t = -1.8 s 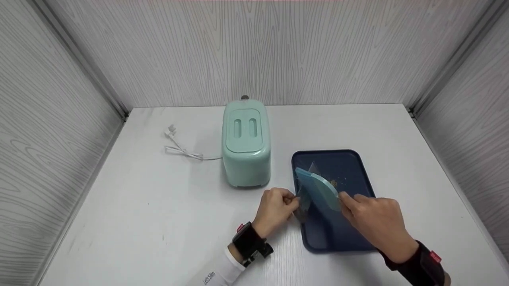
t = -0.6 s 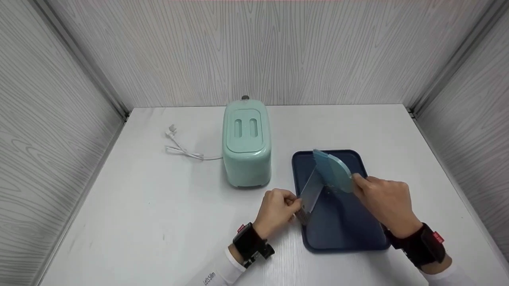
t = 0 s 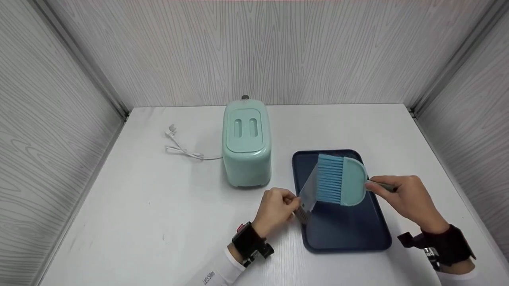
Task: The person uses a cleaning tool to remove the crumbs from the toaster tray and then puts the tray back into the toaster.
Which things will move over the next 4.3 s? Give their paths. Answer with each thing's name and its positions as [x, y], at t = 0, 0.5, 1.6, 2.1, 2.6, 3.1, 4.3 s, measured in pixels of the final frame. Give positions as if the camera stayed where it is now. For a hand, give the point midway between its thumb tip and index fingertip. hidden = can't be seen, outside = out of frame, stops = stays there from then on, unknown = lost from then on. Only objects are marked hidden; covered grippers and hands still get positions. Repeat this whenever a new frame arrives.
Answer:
teal hand brush: [348, 181] [333, 191] [341, 175] [349, 169] [356, 165] [350, 174] [350, 168]
metal toaster crumb tray: [308, 195] [304, 211] [309, 199] [311, 194] stops
right hand: [363, 180] [349, 184] [356, 170] [363, 166] [371, 163] [365, 172] [363, 171]

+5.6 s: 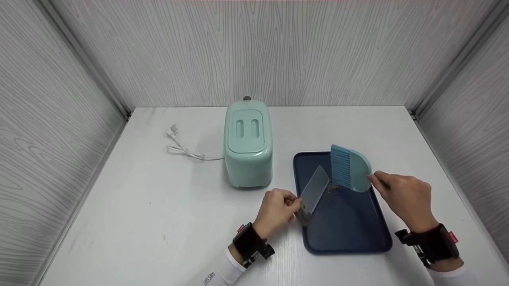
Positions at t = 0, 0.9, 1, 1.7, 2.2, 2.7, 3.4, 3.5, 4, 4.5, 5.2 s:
teal hand brush: [354, 169] [364, 170] [364, 171] [360, 176] [375, 165] [392, 160] [395, 167] [395, 169] [393, 172] stops
metal toaster crumb tray: [313, 194] [311, 188] [310, 187] [305, 185] [299, 185] [290, 188] [287, 189] [287, 190] stops
left hand: [297, 199] [295, 196] [295, 195] [291, 197] [286, 200] [277, 202] [274, 204] [274, 204] stops
right hand: [367, 174] [380, 180] [380, 181] [380, 191] [394, 182] [409, 176] [410, 182] [409, 182] [405, 184] [403, 188] [381, 176]

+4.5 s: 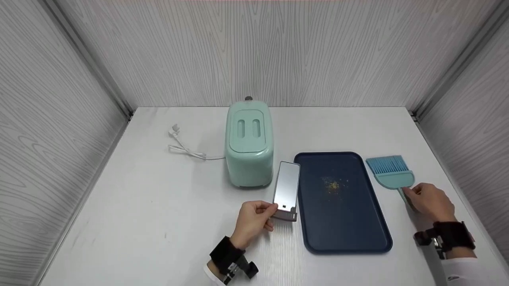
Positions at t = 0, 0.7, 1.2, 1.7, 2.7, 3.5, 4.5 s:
metal toaster crumb tray: [286, 191] [284, 190] [285, 190] [286, 189] [289, 190] [281, 211] [262, 216]
left hand: [274, 205] [271, 206] [273, 205] [275, 204] [279, 203] [242, 171] [244, 153]
right hand: [403, 189] [381, 177] [348, 183] [319, 195] [294, 207] [287, 230] [267, 235]

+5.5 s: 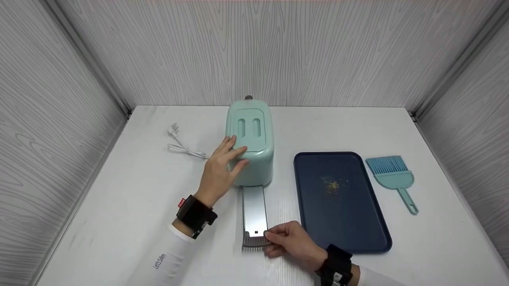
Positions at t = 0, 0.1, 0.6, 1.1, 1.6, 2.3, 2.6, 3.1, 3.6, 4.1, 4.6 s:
metal toaster crumb tray: [254, 214] [255, 214] [254, 211] [252, 209] [252, 206] [251, 202] [251, 199] [250, 197] [251, 194] stops
right hand: [261, 232] [261, 231] [260, 227] [257, 221] [257, 216] [256, 209] [256, 204] [255, 198] [256, 192] [256, 188] [257, 186]

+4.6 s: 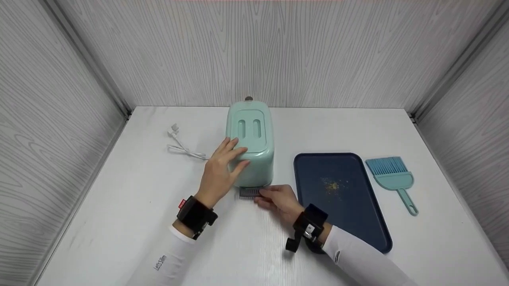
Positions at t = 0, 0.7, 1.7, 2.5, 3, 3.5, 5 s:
right hand: [257, 187] [257, 186] [255, 188] [255, 187] [254, 186] [263, 181] [259, 176]

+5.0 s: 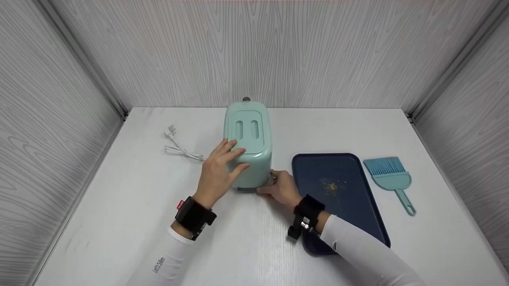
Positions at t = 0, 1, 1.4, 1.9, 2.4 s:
right hand: [257, 177] [256, 178] [256, 179] [257, 176] [267, 170]

